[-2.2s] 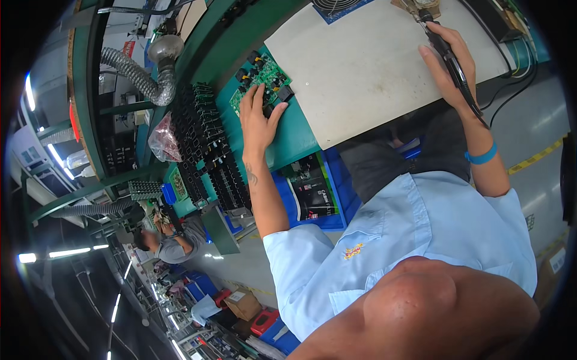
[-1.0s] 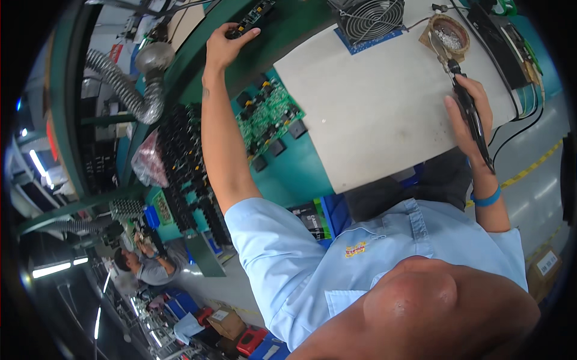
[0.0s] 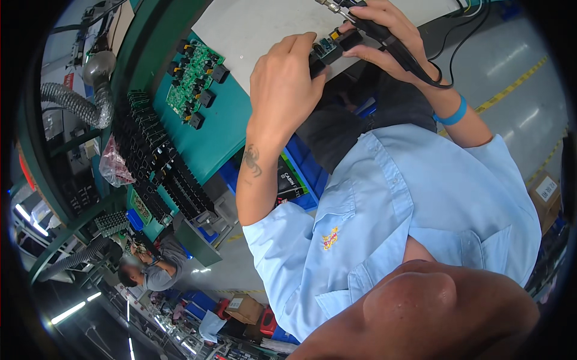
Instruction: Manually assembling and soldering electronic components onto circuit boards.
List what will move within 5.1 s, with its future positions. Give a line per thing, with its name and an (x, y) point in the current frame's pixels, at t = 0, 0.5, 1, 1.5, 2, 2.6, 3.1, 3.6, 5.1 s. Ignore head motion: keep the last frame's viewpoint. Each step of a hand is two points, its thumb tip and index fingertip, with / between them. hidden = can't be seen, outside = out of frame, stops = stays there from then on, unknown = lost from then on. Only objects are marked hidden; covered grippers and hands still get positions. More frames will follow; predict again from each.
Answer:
black soldering iron with solder feeder: (379, 33) (426, 44) (400, 72) (401, 74) (400, 75) (400, 73) (433, 11) (370, 27) (377, 57)
green circuit board with three sockets: (328, 49) (311, 52) (313, 56) (312, 57) (312, 57) (313, 58) (298, 37) (319, 50) (288, 50)
left hand: (323, 69)/(308, 38) (309, 54)/(302, 36) (312, 51)/(304, 33) (312, 50)/(306, 38) (312, 50)/(306, 39) (313, 53)/(307, 41) (294, 63)/(286, 41) (299, 78)/(297, 53) (284, 48)/(278, 35)
right hand: (346, 53)/(350, 11) (391, 43)/(395, 14) (394, 83)/(383, 66) (392, 82)/(382, 67) (392, 83)/(380, 67) (393, 83)/(381, 67) (404, 3)/outside (344, 53)/(338, 6) (369, 66)/(356, 52)

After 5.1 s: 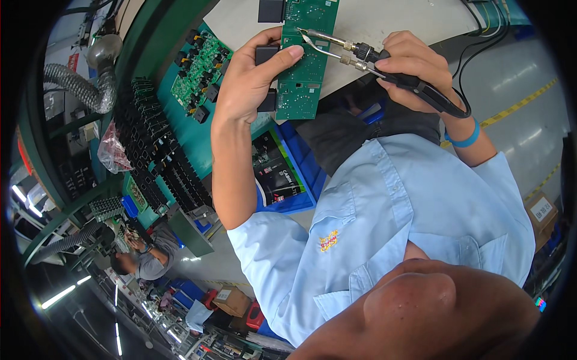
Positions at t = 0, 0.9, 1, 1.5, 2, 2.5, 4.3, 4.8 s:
black soldering iron with solder feeder: (393, 72) (443, 11) (438, 17) (386, 37) (395, 36) (386, 26) (391, 34) (392, 21)
green circuit board with three sockets: (304, 54) (294, 59) (299, 57) (333, 56) (315, 66) (236, 40) hidden hidden
green circuit board with two sockets: (188, 65) (188, 65) (188, 65) (188, 65) (188, 65) (188, 65) (174, 71) (186, 62)
green circuit board with three sockets: (206, 83) (206, 83) (206, 83) (206, 83) (206, 83) hidden (197, 69) (196, 57)
left hand: (300, 52)/(295, 37) (290, 46)/(286, 30) (294, 43)/(293, 25) (325, 86)/(298, 42) (305, 110)/(273, 66) (237, 84)/(196, 57) (195, 97)/(189, 68) (184, 90)/(176, 66)
right hand: (383, 80)/(373, 66) (401, 5)/outside (386, 17)/outside (353, 73)/(347, 15) (358, 66)/(357, 15) (356, 56)/(359, 5) (358, 53)/(360, 12) (357, 20)/outside

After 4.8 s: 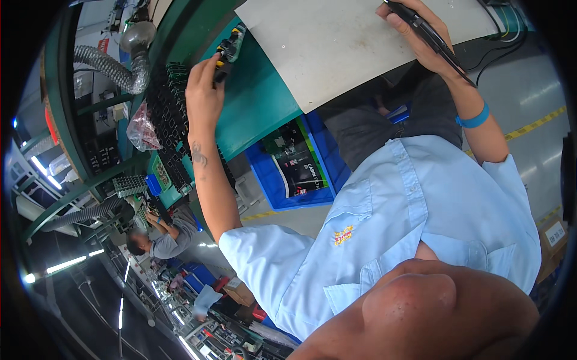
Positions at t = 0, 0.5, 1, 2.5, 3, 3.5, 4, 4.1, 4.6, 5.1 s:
black soldering iron with solder feeder: (418, 26) (396, 6) (397, 4) (393, 9) (422, 27) (430, 32) (436, 35) (434, 34) (452, 35) (415, 86)
green circuit board with two sockets: (223, 50) (325, 28) (347, 21) (338, 25) (359, 32) (361, 36) (361, 36) (357, 37) (357, 39) (339, 35)
green circuit board with three sockets: (233, 47) outside outside (240, 63) stops
left hand: (218, 76)/(212, 53) (268, 31)/(255, 23) (319, 8)/outside (298, 32)/(288, 12) (330, 72)/(324, 55) (349, 82)/(313, 47) (351, 82)/(316, 47) (343, 80)/(313, 48) (337, 57)/(326, 43) (316, 37)/(315, 41)
right hand: (386, 23)/outside (326, 21)/outside (336, 2)/outside (366, 20)/outside (391, 30)/outside (396, 35)/(395, 4) (402, 37)/(402, 6) (401, 37)/(401, 5) (415, 20)/outside (406, 95)/(395, 77)

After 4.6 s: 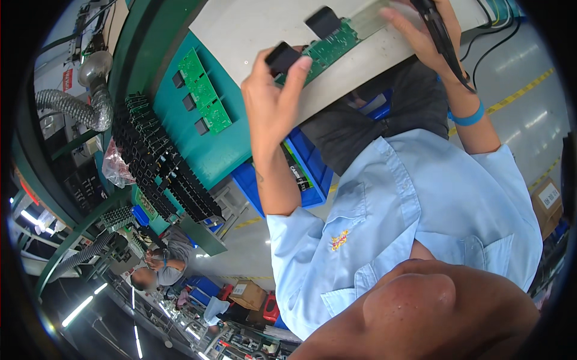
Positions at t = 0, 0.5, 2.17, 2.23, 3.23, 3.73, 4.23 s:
black soldering iron with solder feeder: (435, 25) (398, 88) (459, 16) (461, 13) (412, 24) (408, 72) (403, 69)
green circuit board with two sockets: (332, 45) (309, 41) (317, 37) (325, 32) (336, 30) (310, 29) (311, 29)
left hand: (308, 64)/(293, 49) (281, 45)/(281, 48) (283, 44)/(284, 48) (290, 39)/(290, 44) (335, 49)/(323, 3) (309, 25)/(298, 13) (312, 25)/(300, 14)
right hand: (390, 11)/outside (389, 97)/(376, 82) (413, 3)/outside outside (373, 20)/outside (398, 74)/(391, 63) (395, 71)/(384, 62)

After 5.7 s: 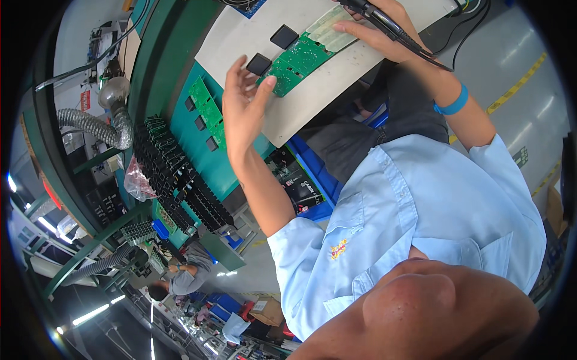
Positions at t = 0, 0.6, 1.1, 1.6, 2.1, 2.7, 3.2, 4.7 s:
black soldering iron with solder feeder: (383, 22) (391, 25) (398, 23) (402, 23) (403, 24) (398, 24) (373, 21) (359, 33)
green circuit board with two sockets: (305, 54) (306, 51) (308, 56) (307, 58) (305, 60) (308, 60) (205, 55) (150, 41)
green circuit board with three sockets: (206, 112) (206, 112) (206, 112) (206, 112) (206, 112) (206, 112) (206, 112) (312, 72)
left hand: (275, 80)/(244, 59) (272, 100)/(269, 86) (279, 105)/(281, 92) (281, 109)/(282, 96) (280, 109)/(281, 99) (324, 108)/(282, 69) (217, 89)/(182, 79) (321, 108)/(279, 55)
right hand: (342, 30)/(337, 3) (347, 36)/outside (359, 34)/outside (367, 34)/outside (369, 35)/outside (366, 32)/outside (352, 33)/(341, 3) (352, 49)/(327, 22)

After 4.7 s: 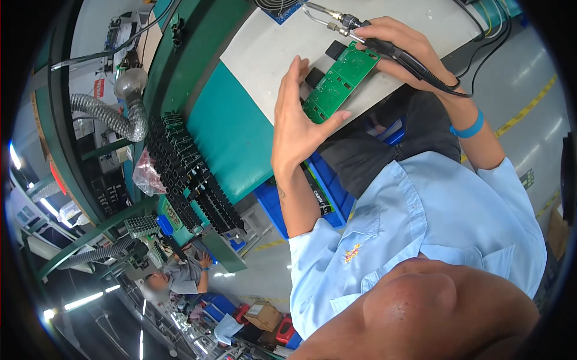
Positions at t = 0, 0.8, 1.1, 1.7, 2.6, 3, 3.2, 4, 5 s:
black soldering iron with solder feeder: (386, 48) (392, 46) (400, 33) (416, 12) (415, 45) (415, 48) (414, 47) (424, 46) (383, 103)
green circuit board with three sockets: (339, 81) (329, 93) (324, 101) (314, 102) (339, 80) (338, 84) (337, 83) (333, 77) (329, 74)
left hand: (343, 117)/(306, 61) (342, 123)/(293, 97) (344, 116)/(284, 87) (330, 106)/(281, 80) (337, 105)/(299, 82) (335, 107)/(297, 85) (334, 106)/(298, 85) (322, 103)/(299, 92) (299, 86)/(297, 85)
right hand: (377, 62)/(357, 34) (381, 57)/(361, 29) (395, 48)/(370, 18) (397, 19)/outside (386, 55)/(378, 25) (387, 55)/(371, 26) (389, 56)/(374, 26) (390, 47)/(384, 16) (377, 114)/(362, 106)

